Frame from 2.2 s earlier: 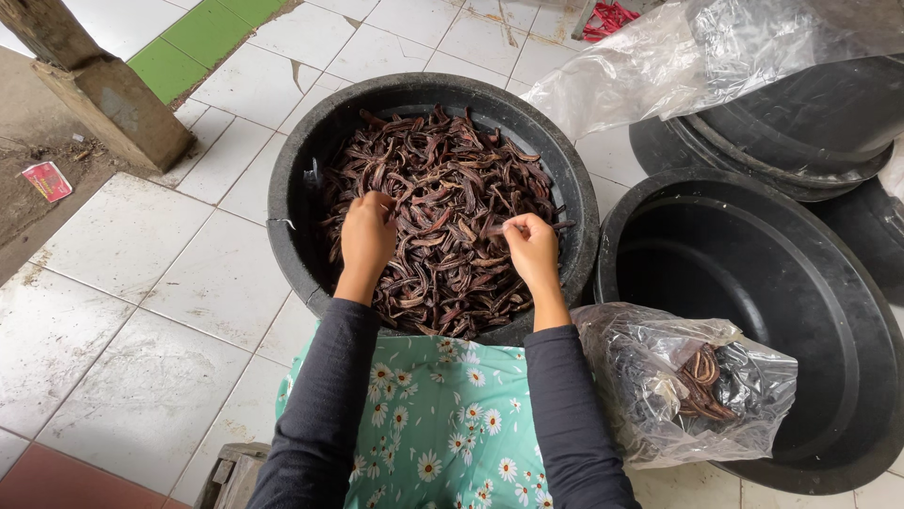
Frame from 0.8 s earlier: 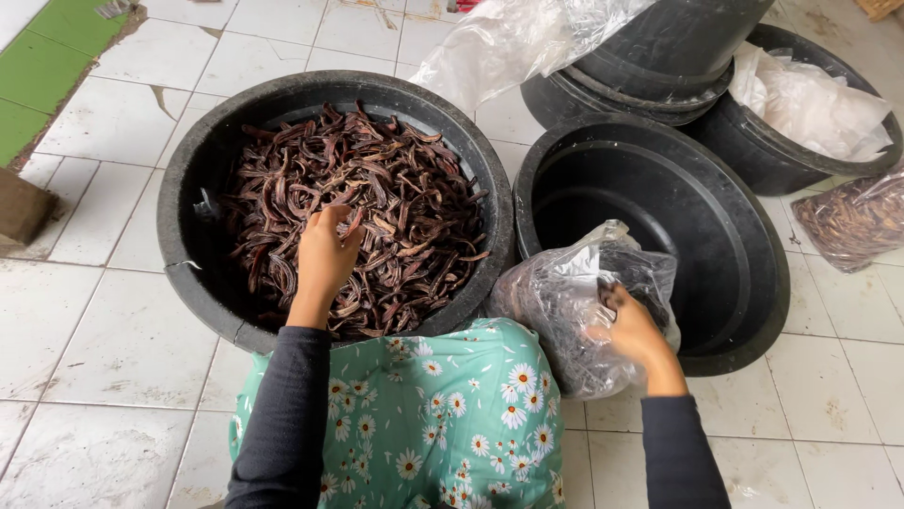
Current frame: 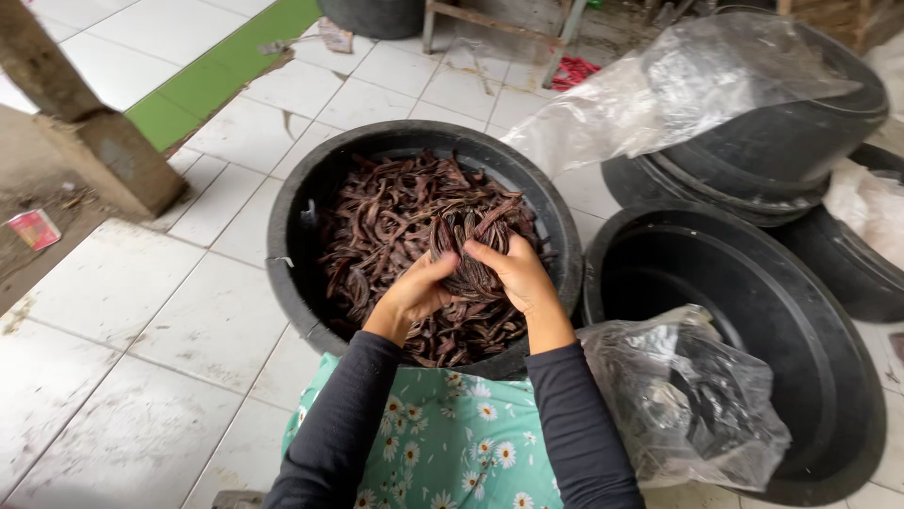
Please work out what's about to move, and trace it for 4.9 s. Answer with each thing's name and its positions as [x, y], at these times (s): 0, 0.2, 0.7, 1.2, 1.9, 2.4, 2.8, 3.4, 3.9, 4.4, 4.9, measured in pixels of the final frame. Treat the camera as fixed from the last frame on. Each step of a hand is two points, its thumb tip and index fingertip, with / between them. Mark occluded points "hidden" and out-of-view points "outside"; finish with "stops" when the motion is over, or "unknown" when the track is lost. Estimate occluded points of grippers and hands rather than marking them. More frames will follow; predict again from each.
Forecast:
bunch of dried brown pods: [470, 252] [458, 245] [414, 230] [401, 235] [376, 219] [403, 219] [411, 224] [424, 232] [425, 230] [414, 228] [415, 230]
left hand: [452, 252]/[470, 240] [460, 250]/[462, 237] [419, 240]/[416, 229] [409, 253]/[407, 238] [397, 224]/[392, 218] [417, 236]/[410, 220] [430, 250]/[420, 223] [442, 258]/[433, 224] [438, 252]/[428, 221] [429, 245]/[423, 224] [432, 246]/[430, 232]
right hand: [476, 241]/[472, 226] [484, 226]/[465, 227] [470, 231]/[467, 228] [493, 216]/[497, 199] [470, 221]/[473, 213] [433, 247]/[435, 227] [449, 230]/[447, 226] [460, 222]/[475, 215] [471, 223]/[467, 210] [461, 224]/[465, 209] [468, 217]/[474, 199]

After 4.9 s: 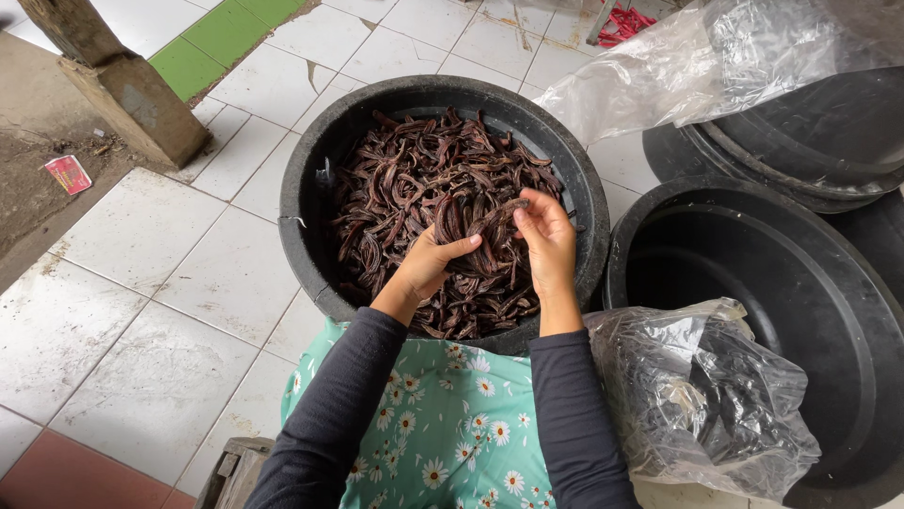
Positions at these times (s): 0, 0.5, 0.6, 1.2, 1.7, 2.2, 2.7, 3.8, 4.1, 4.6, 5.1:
bunch of dried brown pods: [460, 221] [453, 217] [453, 218] [453, 222] [458, 218] [456, 224] [417, 197] [445, 207] stops
left hand: [475, 238]/[474, 224] [466, 226]/[468, 216] [457, 218]/[469, 216] [432, 201]/[445, 205] [460, 224]/[466, 220] [459, 222]/[466, 213] [426, 204]/[424, 195] [464, 225]/[454, 206] [465, 226]/[456, 208] [465, 225]/[459, 210] [470, 231]/[461, 211]
right hand: [516, 212]/[524, 195] [518, 212]/[520, 208] [516, 213]/[518, 203] [482, 247]/[481, 220] [500, 219]/[502, 213] [586, 202]/[595, 202] [504, 220]/[518, 197] [478, 244]/[480, 217] [474, 243]/[480, 216] [481, 238]/[480, 216] [479, 240]/[490, 212]

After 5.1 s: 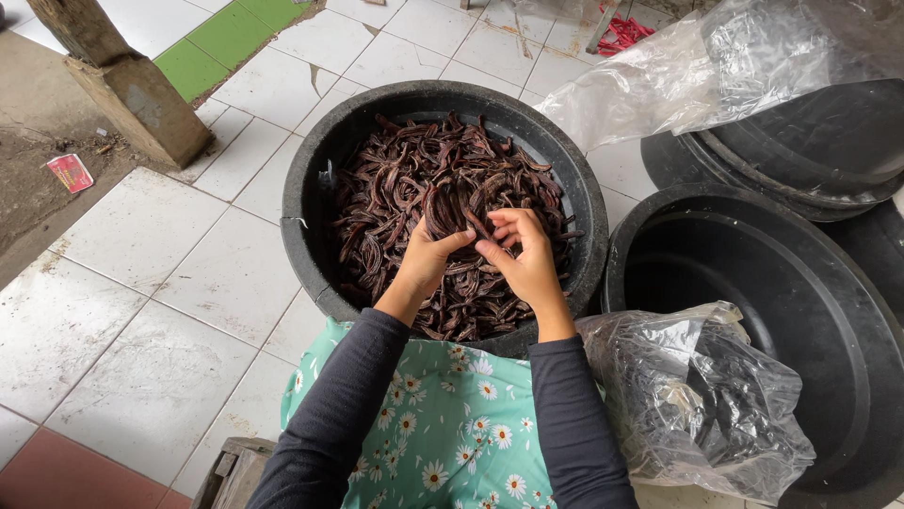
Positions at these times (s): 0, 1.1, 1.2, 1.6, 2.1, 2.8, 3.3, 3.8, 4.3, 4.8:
bunch of dried brown pods: [453, 212] [456, 214] [456, 214] [437, 208] [438, 206] [452, 209] [452, 211] [456, 217] [430, 209] [454, 221]
left hand: [470, 235]/[461, 214] [476, 235]/[462, 212] [479, 238]/[462, 213] [461, 224]/[447, 206] [454, 218]/[439, 199] [470, 233]/[455, 211] [466, 236]/[455, 214] [470, 244]/[462, 221] [451, 231]/[441, 211] [471, 250]/[466, 227]
right hand: [480, 243]/[491, 216] [495, 225]/[496, 223] [491, 227]/[492, 224] [510, 220]/[503, 201] [468, 241]/[485, 204] [482, 234]/[478, 220] [482, 233]/[479, 227] [507, 217]/[503, 213] [563, 212]/[566, 207] [507, 222]/[512, 208]

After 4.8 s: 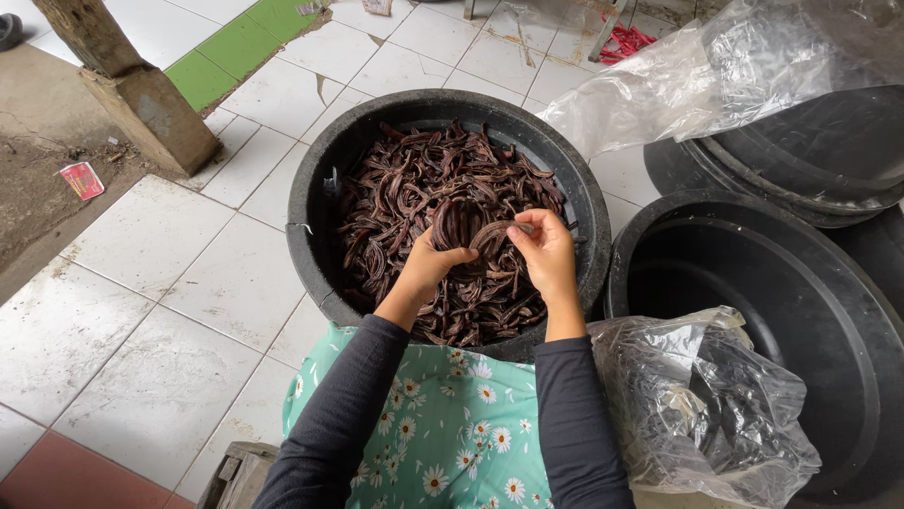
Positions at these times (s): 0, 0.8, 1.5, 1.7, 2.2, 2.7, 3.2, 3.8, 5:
bunch of dried brown pods: [456, 226] [414, 202] [452, 213] [451, 212] [463, 224] [423, 208] [443, 221] [444, 219] [419, 205]
left hand: [473, 255]/[468, 232] [432, 215]/[424, 200] [464, 239]/[457, 217] [462, 235]/[454, 215] [472, 250]/[461, 215] [441, 226]/[432, 210] [458, 245]/[454, 226] [456, 246]/[452, 227] [441, 223]/[436, 210]
right hand: [509, 228]/[514, 213] [498, 231]/[509, 207] [477, 241]/[484, 222] [482, 236]/[487, 222] [483, 233]/[489, 231] [513, 222]/[511, 216] [489, 228]/[490, 223] [527, 212]/[533, 200] [492, 232]/[492, 233]

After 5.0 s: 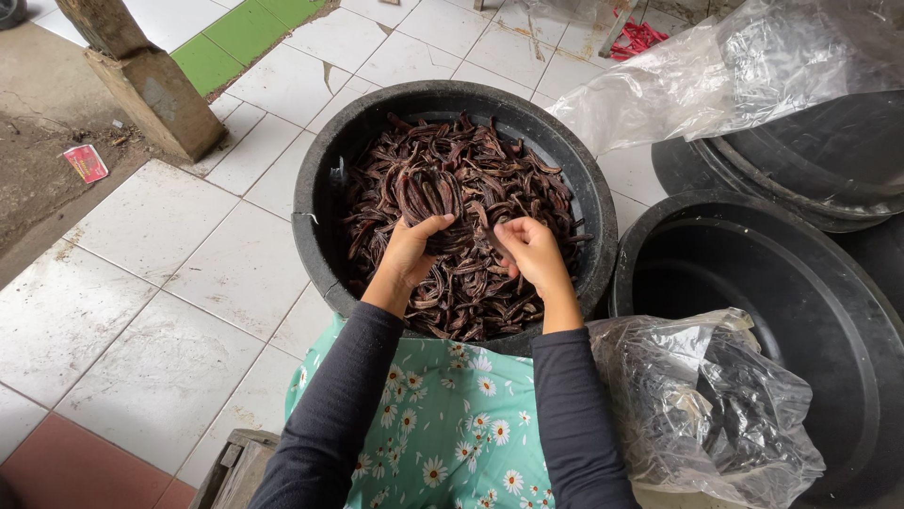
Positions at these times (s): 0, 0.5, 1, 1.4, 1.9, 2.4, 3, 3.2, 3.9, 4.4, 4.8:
bunch of dried brown pods: [427, 198] [470, 223] [429, 197] [467, 221] [475, 226] [458, 214] [455, 215] [454, 214] [454, 210] [440, 203] [465, 222]
left hand: [448, 216]/[444, 203] [476, 239]/[480, 229] [447, 212]/[445, 204] [480, 243]/[478, 221] [482, 246]/[482, 229] [462, 225]/[462, 207] [478, 233]/[469, 218] [474, 227]/[467, 218] [464, 222]/[460, 214] [457, 222]/[452, 207] [478, 240]/[480, 226]
right hand: [499, 227]/[498, 228] [511, 215]/[514, 200] [527, 210]/[534, 207] [501, 216]/[509, 203] [512, 214]/[513, 207] [508, 224]/[499, 211] [490, 230]/[490, 225] [478, 236]/[480, 231] [480, 237]/[483, 217] [509, 216]/[516, 194] [506, 218]/[503, 206]

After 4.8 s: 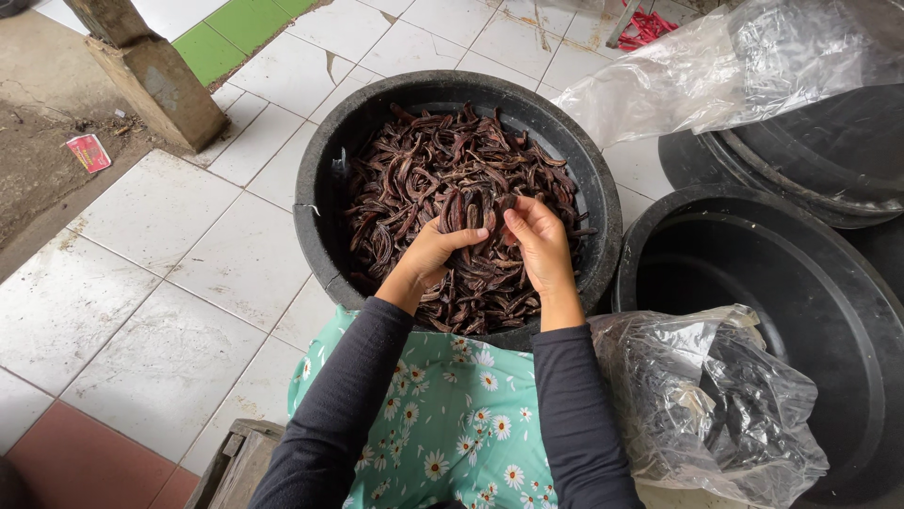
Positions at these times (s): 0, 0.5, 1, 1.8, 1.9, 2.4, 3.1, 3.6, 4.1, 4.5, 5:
bunch of dried brown pods: [468, 215] [457, 205] [446, 199] [465, 211] [467, 211] [471, 209] [471, 212] [475, 218] [465, 215] [422, 210] hidden
left hand: [481, 233]/[483, 219] [470, 213]/[473, 200] [463, 212]/[463, 199] [469, 208]/[464, 203] [480, 222]/[463, 200] [473, 223]/[469, 194] [483, 225]/[468, 198] [475, 216]/[473, 196] [448, 202]/[449, 197] [397, 177]/[404, 184] [422, 194]/[414, 189]
right hand: [509, 211]/[506, 199] [524, 208]/[519, 207] [513, 214]/[512, 194] [484, 232]/[485, 220] [486, 230]/[486, 220] [497, 220]/[490, 209] [489, 233]/[491, 208] [495, 224]/[493, 210] [501, 217]/[499, 190] [537, 205]/[533, 208] [502, 224]/[518, 192]

